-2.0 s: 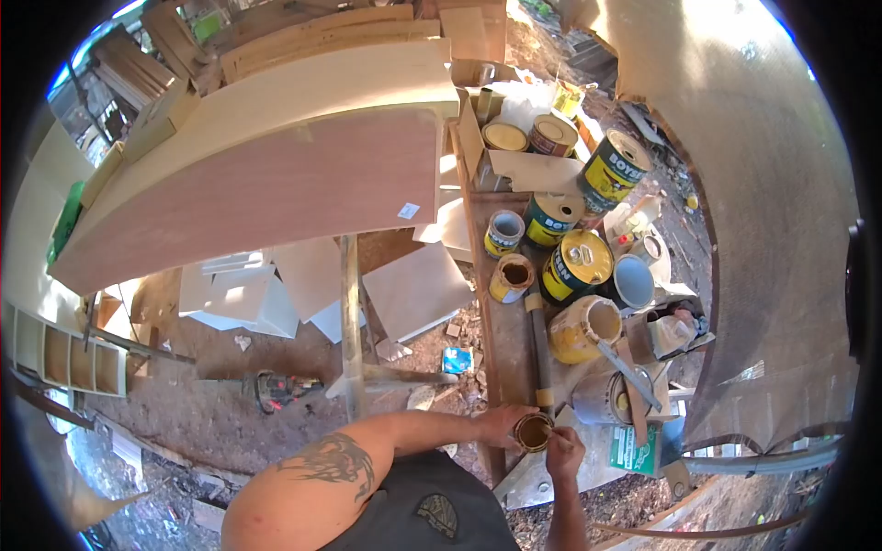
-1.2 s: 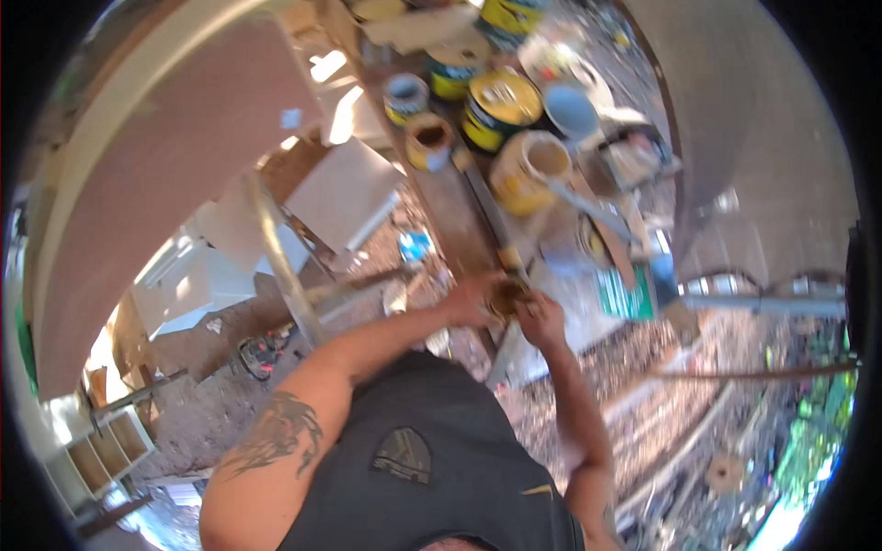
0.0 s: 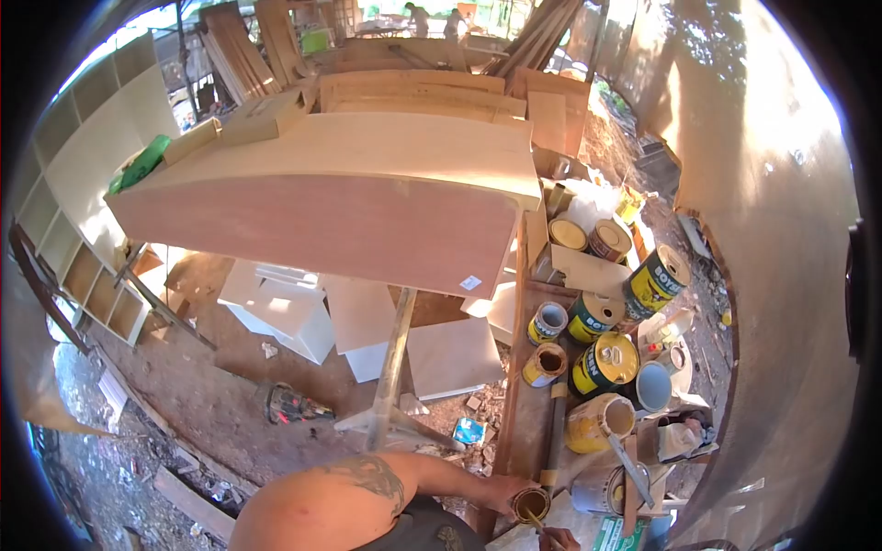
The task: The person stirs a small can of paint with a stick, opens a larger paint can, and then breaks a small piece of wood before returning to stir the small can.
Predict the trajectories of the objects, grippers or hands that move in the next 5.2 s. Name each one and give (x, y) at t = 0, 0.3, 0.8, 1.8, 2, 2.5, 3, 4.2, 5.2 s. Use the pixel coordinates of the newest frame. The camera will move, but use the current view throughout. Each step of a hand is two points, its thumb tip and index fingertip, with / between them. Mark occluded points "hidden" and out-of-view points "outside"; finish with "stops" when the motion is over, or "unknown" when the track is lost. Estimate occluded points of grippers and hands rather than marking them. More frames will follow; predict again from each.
paint-coated wooden stir stick: (543, 529) (541, 530) (550, 528) (545, 537) (552, 543) (563, 534) (570, 538) (628, 466) (623, 434)
left hand: (508, 520)/(541, 486) (507, 519)/(540, 487) (508, 522)/(541, 486) (511, 519)/(538, 483) (511, 519)/(538, 482) (511, 519)/(539, 483) (511, 519)/(539, 483) (500, 457)/(511, 442) (556, 375)/(561, 366)
right hand: (545, 536)/(543, 532) (553, 545)/(551, 544) (553, 532)/(550, 531) outside/(542, 542) outside (561, 545)/(566, 539) (574, 544)/(574, 539) (634, 500)/(631, 494) (635, 455)/(631, 450)

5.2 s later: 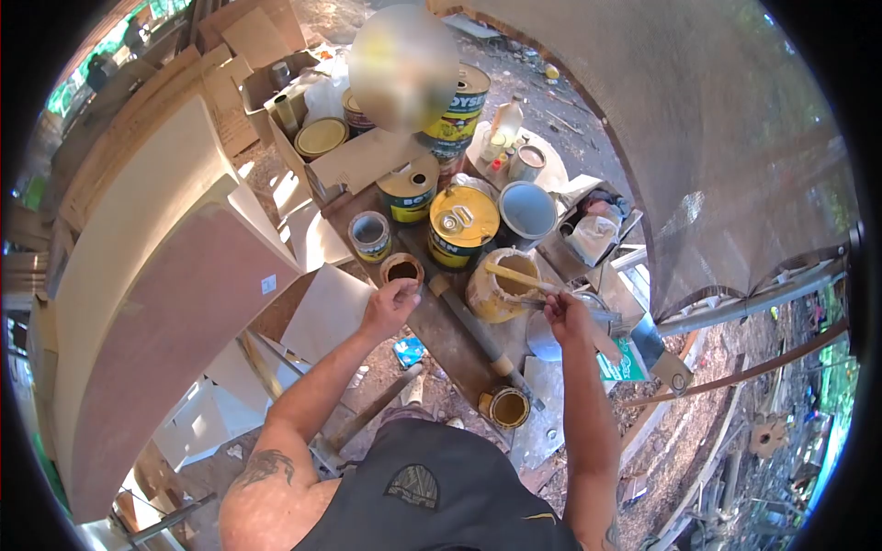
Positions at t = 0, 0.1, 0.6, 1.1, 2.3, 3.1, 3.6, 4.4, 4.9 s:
large Boysen can with bright yellow top: (462, 226) (462, 226) (462, 226) (462, 226) (462, 226) (462, 226) (462, 226) (462, 229) (469, 193)
left hand: (416, 298)/(413, 283) (417, 295)/(415, 281) (485, 239)/(476, 225) (486, 218)/(478, 219) (432, 164)/(421, 155) (407, 156)/(403, 153) (468, 221)/(467, 214) (468, 227)/(460, 215) (487, 181)/(472, 170)
right hand: (564, 291)/(556, 290) (564, 291)/(556, 290) (568, 300)/(558, 308) (564, 319)/(556, 329) (556, 363)/(550, 364) (568, 387)/(562, 386) (575, 401)/(568, 399) (556, 426)/(550, 420) (551, 425)/(545, 420)

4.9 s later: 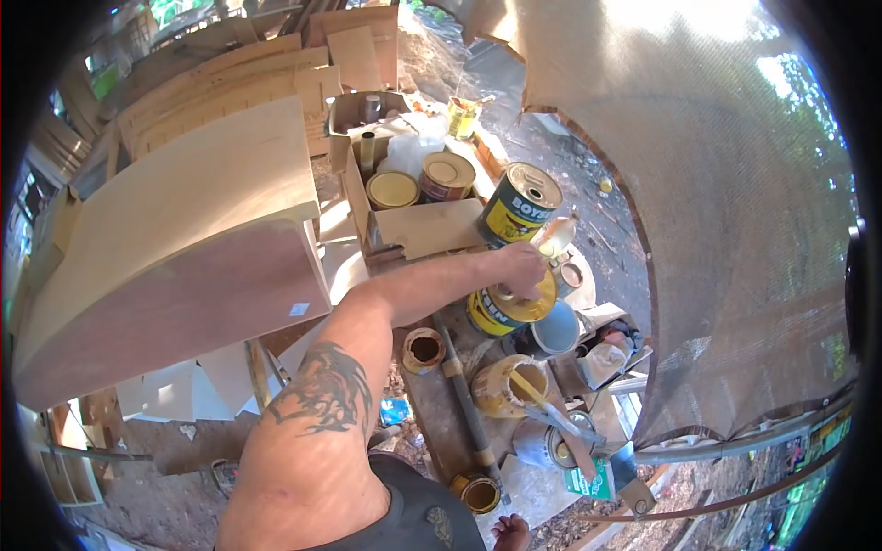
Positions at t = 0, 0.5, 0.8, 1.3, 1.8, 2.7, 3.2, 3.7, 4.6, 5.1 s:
large Boysen can with bright yellow top: (510, 296) (554, 307) (577, 449) outside outside (479, 550) (478, 546) (479, 545) (486, 543) (489, 542)
left hand: (534, 295)/(523, 280) (606, 299)/(584, 272) (641, 451)/(621, 413) outside outside outside outside outside/(493, 549) (507, 548)/(499, 540) (509, 545)/(498, 538)
right hand: (513, 519)/(508, 513) (528, 523)/(518, 517) (548, 534)/(537, 527) outside/(532, 545) outside outside/(481, 549) outside/(479, 548) outside/(481, 549) outside outside

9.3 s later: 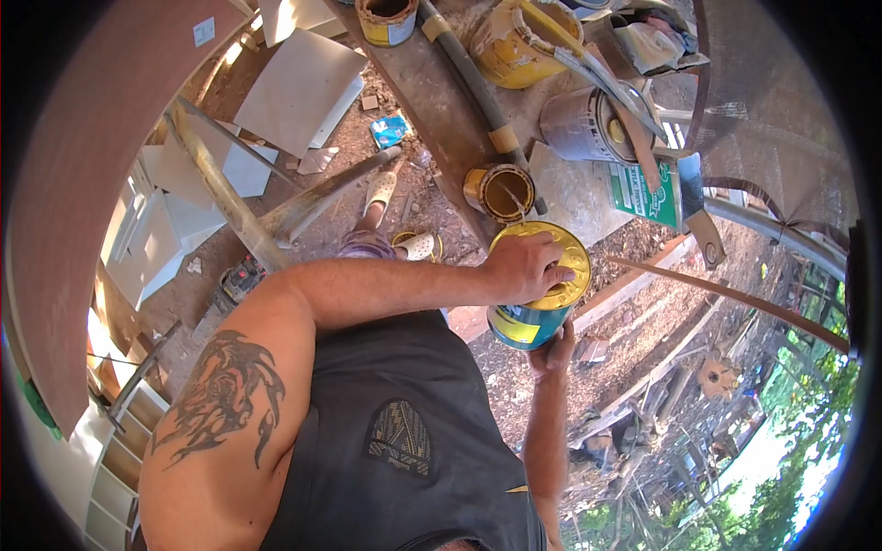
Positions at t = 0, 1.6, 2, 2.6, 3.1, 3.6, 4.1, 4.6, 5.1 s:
large Boysen can with bright yellow top: (536, 284) (536, 285) (537, 285) (555, 282) (642, 289) outside outside outside outside
left hand: (571, 279)/(548, 266) (571, 279)/(548, 267) (571, 280)/(549, 267) (594, 327)/(589, 304) (704, 315)/(670, 271) unknown
right hand: (567, 315)/(545, 299) (566, 316)/(545, 300) (567, 316)/(545, 300) (569, 300)/(549, 277) (620, 293)/(586, 257) (621, 265)/(598, 242) (622, 232)/(598, 209) (619, 216)/(597, 195) (617, 205)/(595, 183)

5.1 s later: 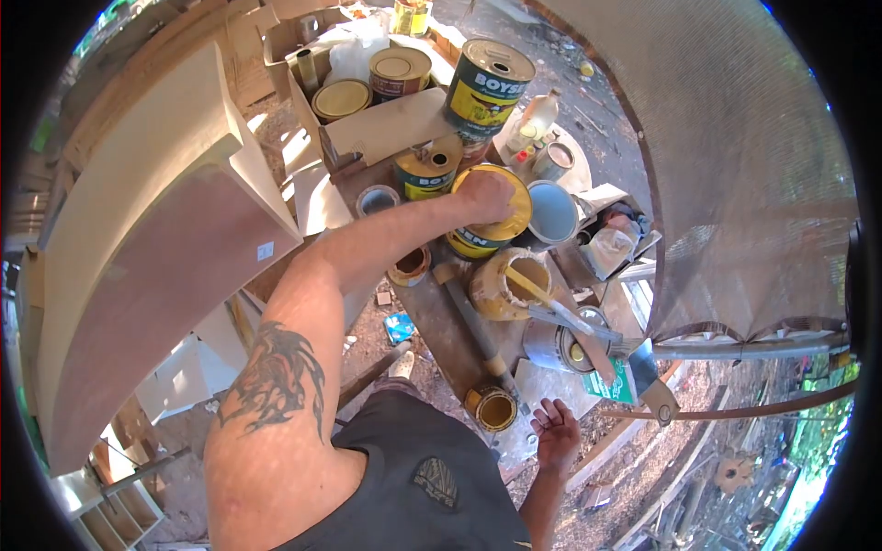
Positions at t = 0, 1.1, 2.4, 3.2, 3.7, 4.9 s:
small sliver of wood: hidden hidden hidden hidden (456, 327) (439, 434)
left hand: (513, 210)/(501, 201) (516, 185)/(502, 176) (434, 160)/(425, 147) (467, 202)/(463, 197) (453, 337)/(453, 326) (435, 448)/(431, 433)
right hand: (572, 414)/(557, 401) (572, 410)/(557, 397) (555, 388)/(542, 378) (528, 342)/(521, 333) (463, 348)/(461, 329) (448, 431)/(444, 424)

